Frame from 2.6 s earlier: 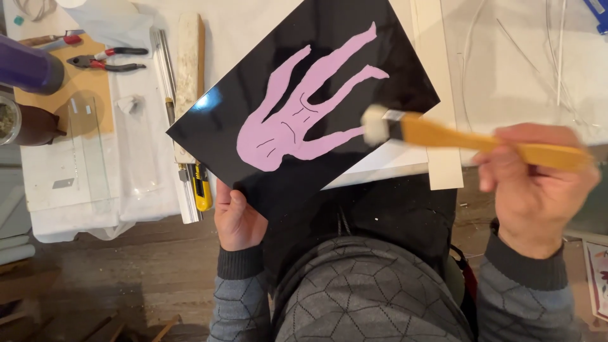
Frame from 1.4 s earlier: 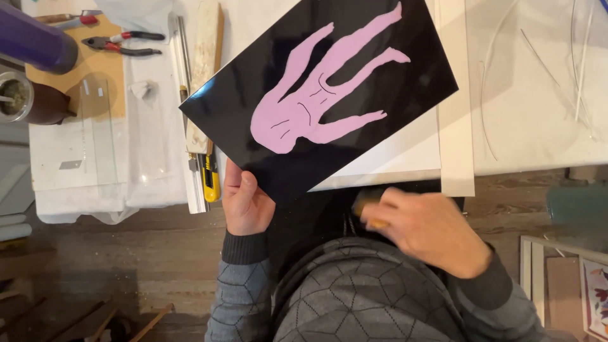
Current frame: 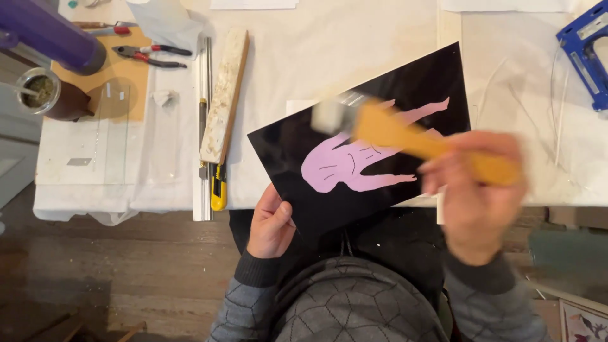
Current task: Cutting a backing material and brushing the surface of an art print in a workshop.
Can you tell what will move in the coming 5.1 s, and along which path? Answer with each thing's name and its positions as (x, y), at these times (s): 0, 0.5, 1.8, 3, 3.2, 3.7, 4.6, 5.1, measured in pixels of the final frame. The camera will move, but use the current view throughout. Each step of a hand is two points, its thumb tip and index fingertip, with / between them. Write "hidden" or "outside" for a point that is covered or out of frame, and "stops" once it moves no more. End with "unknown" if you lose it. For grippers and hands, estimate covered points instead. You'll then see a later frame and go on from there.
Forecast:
black art print with pink figure: (366, 152) (361, 159) (375, 150) (372, 152) (375, 151) (369, 143) (363, 135) (362, 135)
wide flat brush with wooden handle: (409, 139) (583, 82) (314, 243) (475, 114) (352, 156) (483, 103) (408, 172) (400, 177)
left hand: (287, 203)/(291, 171) (284, 212)/(288, 180) (299, 207)/(296, 182) (294, 207)/(297, 177) (302, 207)/(305, 179) (292, 202)/(297, 171) (282, 195)/(291, 175) (286, 197)/(289, 166)
right hand: (458, 150)/(463, 146) outside/(590, 148) (343, 263)/(328, 259) (530, 122)/(512, 123) (382, 165)/(378, 155) (525, 133)/(513, 127) (456, 173)/(448, 166) (436, 178)/(427, 180)

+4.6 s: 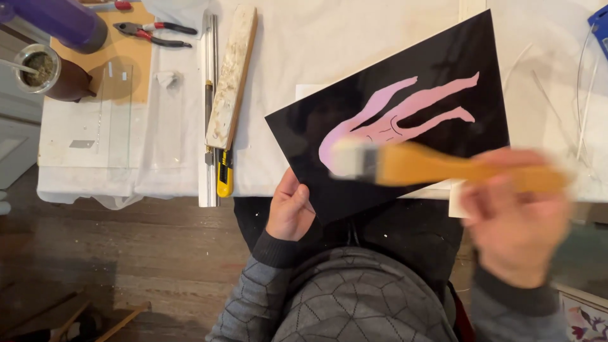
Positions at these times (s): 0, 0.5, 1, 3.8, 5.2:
black art print with pink figure: (388, 124) (387, 124) (390, 104) (407, 106) (394, 111)
wide flat brush with wooden handle: (442, 167) (429, 171) (459, 188) (530, 164) (384, 265)
left hand: (299, 184)/(309, 163) (304, 186)/(308, 154) (307, 169)/(310, 135) (289, 136)/(291, 107) (312, 65)/(317, 48)
right hand: (499, 172)/(489, 164) (469, 174)/(457, 176) (518, 192)/(505, 188) (551, 203)/(550, 192) (390, 267)/(385, 258)

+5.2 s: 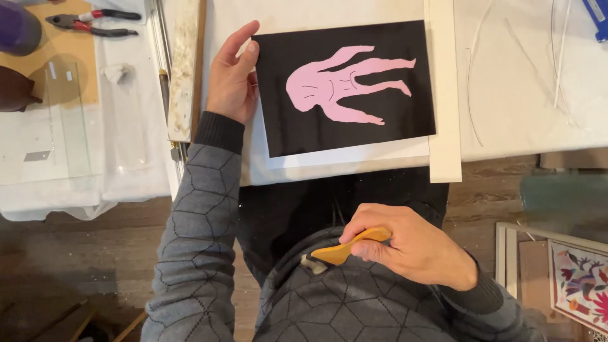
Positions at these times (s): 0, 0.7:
wide flat brush with wooden handle: (346, 249) (510, 117)
left hand: (253, 45)/(256, 24) (226, 59)/(231, 56)
right hand: (350, 250)/(346, 241) (553, 160)/(538, 157)

